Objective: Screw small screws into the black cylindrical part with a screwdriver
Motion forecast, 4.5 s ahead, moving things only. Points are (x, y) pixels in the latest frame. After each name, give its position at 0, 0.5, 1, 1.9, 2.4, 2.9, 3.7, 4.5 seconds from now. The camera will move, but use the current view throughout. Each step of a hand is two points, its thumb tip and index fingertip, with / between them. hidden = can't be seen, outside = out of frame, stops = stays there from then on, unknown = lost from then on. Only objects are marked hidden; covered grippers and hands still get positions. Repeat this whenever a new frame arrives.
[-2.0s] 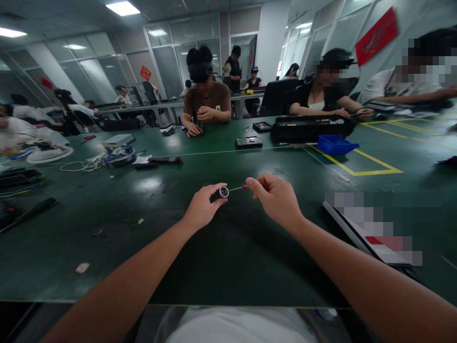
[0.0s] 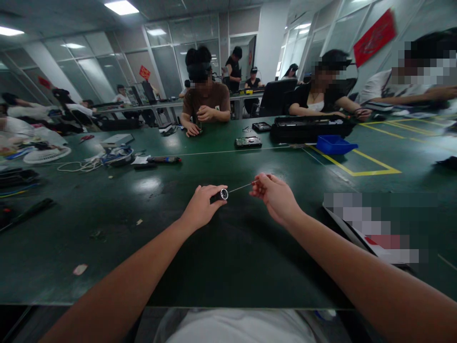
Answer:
small red-handled screwdriver: (251, 184) (248, 186) (246, 191) (250, 188) (248, 186) (245, 189) (246, 192) (249, 188)
right hand: (257, 172)/(255, 179) (248, 177)/(248, 186) (248, 182)/(244, 190) (256, 174)/(254, 182) (251, 177)/(249, 183) (245, 188)/(244, 188) (248, 184)/(242, 186) (257, 175)/(253, 182)

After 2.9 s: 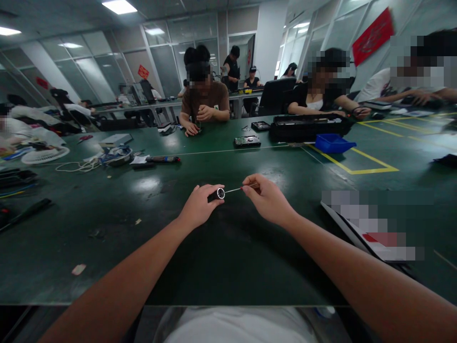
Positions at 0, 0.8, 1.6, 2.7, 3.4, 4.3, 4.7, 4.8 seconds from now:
right hand: (244, 187)/(243, 187) (247, 183)/(241, 185) (256, 174)/(252, 181) (245, 185)/(242, 187) (246, 183)/(245, 180) (248, 176)/(247, 182) stops

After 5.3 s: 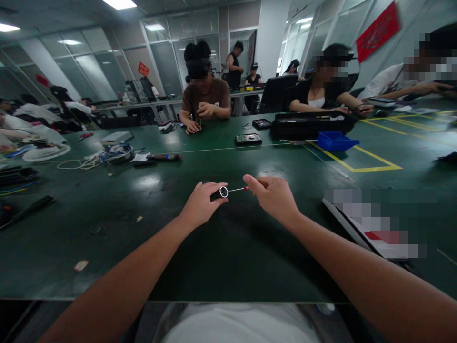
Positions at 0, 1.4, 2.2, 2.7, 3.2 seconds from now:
black cylindrical part with silver rim: (220, 193) (220, 191) (222, 196) (218, 191) (212, 202)
left hand: (226, 199)/(228, 185) (225, 196)/(227, 182) (226, 202)/(229, 189) (223, 195)/(224, 183) (219, 206)/(217, 200)
right hand: (245, 176)/(254, 196) (257, 172)/(253, 179) (252, 175)/(250, 180) stops

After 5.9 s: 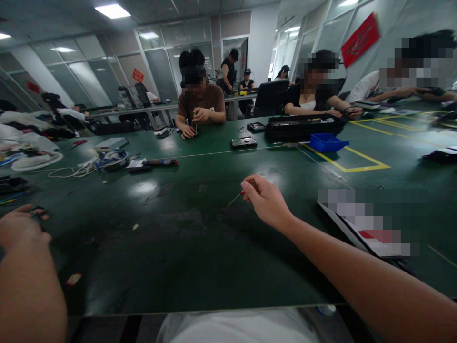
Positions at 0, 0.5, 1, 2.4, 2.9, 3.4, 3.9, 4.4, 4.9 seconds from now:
black cylindrical part with silver rim: hidden hidden (34, 212) (218, 199) stops
right hand: (243, 183)/(241, 189) (242, 183)/(241, 189) (243, 183)/(241, 189) (247, 182)/(244, 184) (240, 190)/(242, 192) (246, 187)/(239, 182) (242, 188)/(237, 181) (250, 176)/(246, 182) (250, 175)/(247, 181)

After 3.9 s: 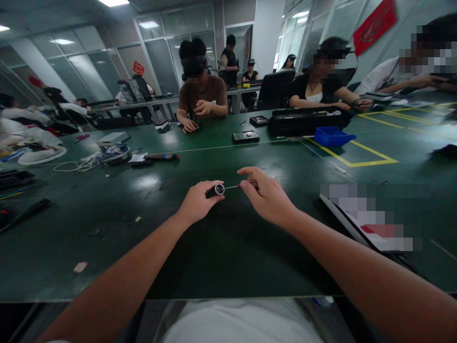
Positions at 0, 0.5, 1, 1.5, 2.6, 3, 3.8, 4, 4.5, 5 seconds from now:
right hand: (242, 182)/(237, 175) (250, 170)/(246, 176) (250, 169)/(247, 175) (242, 179)/(241, 182) (244, 178)/(239, 179) (248, 170)/(245, 176) (247, 170)/(245, 175) (243, 171)/(246, 183) (242, 176)/(239, 184) (244, 177)/(239, 174)

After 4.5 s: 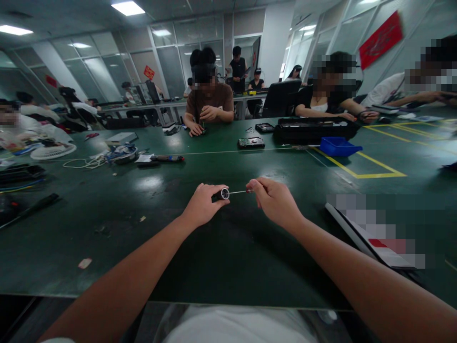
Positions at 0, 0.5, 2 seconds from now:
right hand: (251, 182)/(247, 189) (253, 182)/(248, 179) (253, 180)/(247, 187)

